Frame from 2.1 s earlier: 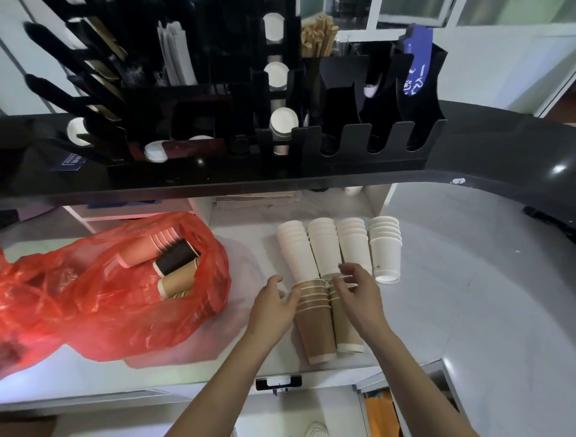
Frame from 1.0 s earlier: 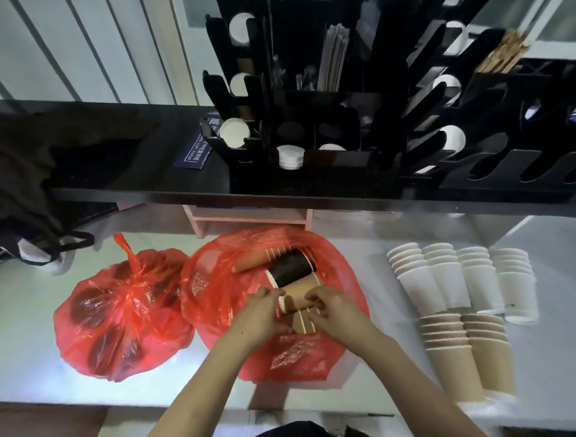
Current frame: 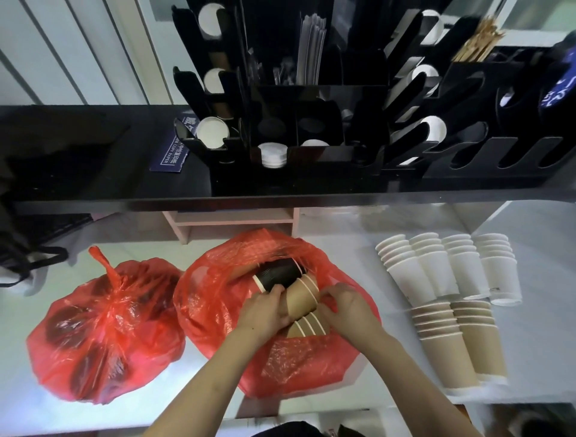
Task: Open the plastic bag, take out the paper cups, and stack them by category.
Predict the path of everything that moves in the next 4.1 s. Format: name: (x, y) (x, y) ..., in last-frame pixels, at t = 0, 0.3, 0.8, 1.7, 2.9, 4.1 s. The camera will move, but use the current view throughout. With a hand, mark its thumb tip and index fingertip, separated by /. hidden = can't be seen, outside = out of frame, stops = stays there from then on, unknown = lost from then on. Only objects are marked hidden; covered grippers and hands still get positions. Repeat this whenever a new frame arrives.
black paper cup stack: (278, 274) (282, 272) (285, 270) (267, 290) stops
tan paper cup stack: (301, 296) (295, 301) (299, 296) (293, 309) (295, 292) (299, 296)
left hand: (291, 316)/(282, 290) (276, 292)/(271, 280) (281, 286)/(266, 261) (265, 317)/(247, 296) (273, 329)/(258, 275) (280, 306)/(251, 255)
right hand: (321, 306)/(320, 301) (312, 301)/(308, 288) (320, 290)/(323, 269) (301, 290)/(321, 268) (295, 291)/(312, 256) (307, 300)/(308, 273)

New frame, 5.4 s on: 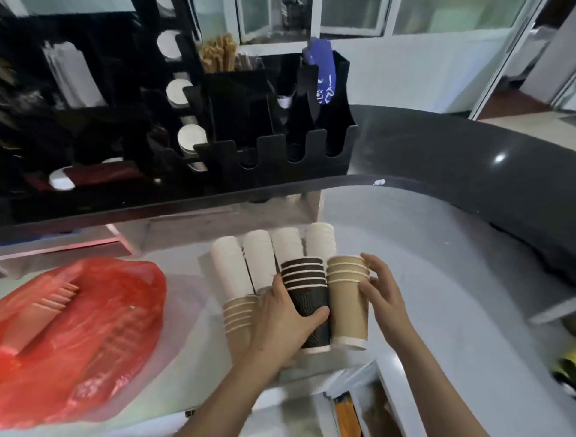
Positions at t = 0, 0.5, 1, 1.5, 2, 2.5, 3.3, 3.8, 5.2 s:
black paper cup stack: (308, 302) (316, 319) (315, 319) (311, 323) stops
tan paper cup stack: (348, 301) (345, 326) (344, 323) (343, 330) (345, 320) stops
tan paper cup stack: (38, 317) (38, 317) (38, 317) (38, 317) (38, 317) (38, 317) (47, 298) (63, 299) (91, 246)
ribbed brown paper cup stack: (112, 353) (112, 353) (112, 353) (112, 353) hidden hidden (71, 335) (21, 327) (62, 242)
red plastic bag (cups): (76, 338) (76, 338) (76, 338) (76, 338) (76, 338) (86, 334) (101, 319) stops
left hand: (329, 307)/(284, 276) (320, 329)/(296, 296) (317, 331)/(296, 299) (294, 312)/(289, 288) (134, 307)/(141, 296) (40, 350)/(50, 336) (30, 301)/(32, 288) (50, 316)/(48, 283) (67, 254)/(17, 198)
right hand: (362, 280)/(362, 257) (353, 314)/(356, 288) (352, 308)/(355, 287) (331, 292)/(329, 276) (184, 289)/(176, 279) (106, 315)/(111, 304) (71, 349)/(104, 312) (44, 345)/(59, 307) (114, 245)/(134, 197)

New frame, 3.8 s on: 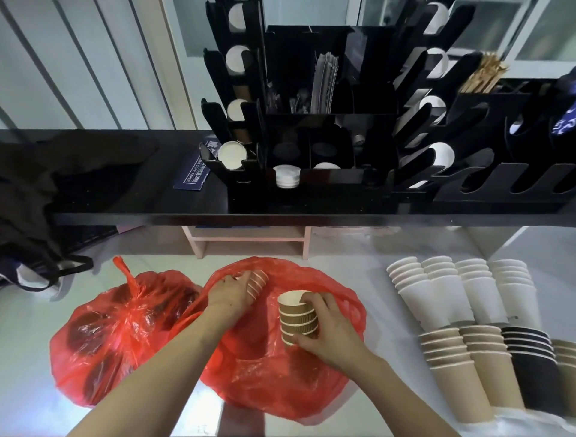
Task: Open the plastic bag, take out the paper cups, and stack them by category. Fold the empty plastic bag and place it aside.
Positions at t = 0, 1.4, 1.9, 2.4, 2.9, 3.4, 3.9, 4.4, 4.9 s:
tan paper cup stack: (249, 287) (352, 251) (513, 283) (570, 290) (537, 294) (550, 299) stops
ribbed brown paper cup stack: (299, 320) (406, 256) (575, 290) outside (570, 313) outside outside stops
red plastic bag (cups): (279, 338) (279, 338) (279, 338) (279, 338) (279, 338) (279, 338) (279, 338) (291, 314) (279, 326)
left hand: (253, 304)/(247, 270) (373, 260)/(330, 198) (569, 287)/(514, 227) outside outside/(573, 298) outside (462, 290)/(461, 283) (270, 314)/(270, 305) (213, 335)/(190, 310)
right hand: (294, 338)/(299, 302) (411, 258)/(448, 215) outside outside outside outside (497, 282)/(493, 274) (359, 274)/(366, 263) (347, 293)/(346, 278)

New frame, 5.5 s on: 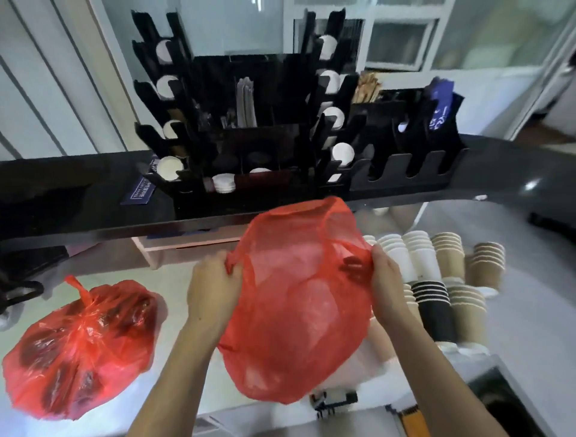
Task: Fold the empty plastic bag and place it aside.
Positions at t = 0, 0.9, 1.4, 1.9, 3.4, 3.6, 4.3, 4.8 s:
red plastic bag (cups): (297, 299) outside outside outside outside outside stops
left hand: (236, 262)/(233, 274) outside outside outside outside outside outside outside/(359, 433)
right hand: (377, 244)/(350, 254) outside unknown

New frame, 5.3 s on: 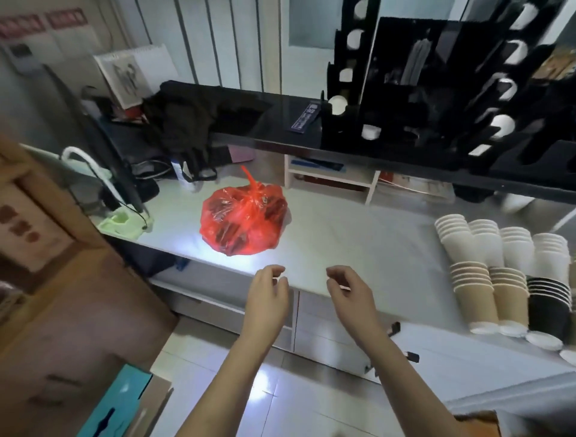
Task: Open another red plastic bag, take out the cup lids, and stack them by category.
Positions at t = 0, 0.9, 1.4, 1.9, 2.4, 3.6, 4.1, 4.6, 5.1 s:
red plastic bag (lids): (243, 218) (243, 218) (242, 216) (250, 203) (262, 203) (268, 207) (270, 203) (267, 205) (269, 196)
left hand: (281, 278)/(284, 267) (242, 201)/(245, 199) (253, 198)/(249, 186) (252, 177)/(256, 173) (260, 181)/(264, 180) (260, 182)/(263, 181) (228, 173)/(232, 172) (253, 168)/(253, 168) (255, 162)/(260, 156)
right hand: (332, 282)/(326, 273) (270, 183)/(266, 179) (259, 184)/(257, 187) (271, 162)/(268, 163) (289, 157)/(284, 155) (289, 176)/(284, 168) (313, 184)/(311, 187) (280, 178)/(282, 180) (302, 164)/(302, 158)

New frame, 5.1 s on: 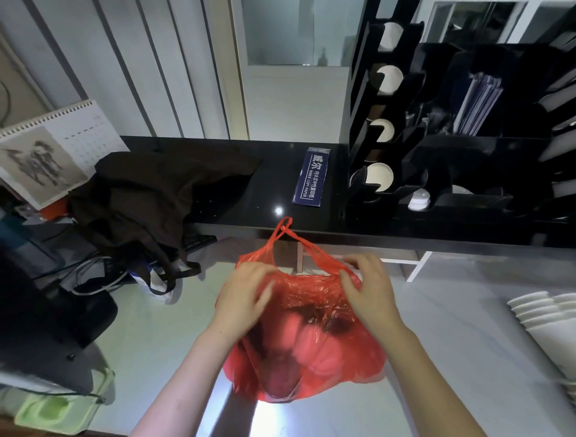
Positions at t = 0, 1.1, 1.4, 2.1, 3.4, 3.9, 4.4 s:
red plastic bag (lids): (303, 333) (298, 348) (293, 336) (289, 346) (295, 342) stops
white cup lid stack: hidden (277, 329) (277, 329) (277, 329) (281, 329) (281, 336) (291, 336)
left hand: (272, 283)/(276, 269) (245, 344)/(241, 320) (226, 335)/(230, 269) (234, 371)/(249, 305) (267, 327)/(262, 314) (271, 333)/(259, 322) (290, 332)/(277, 316)
right hand: (344, 273)/(342, 263) (362, 334)/(356, 314) (366, 353)/(345, 281) (362, 372)/(344, 313) (320, 354)/(334, 336) (317, 354)/(329, 353) (324, 336)/(338, 324)

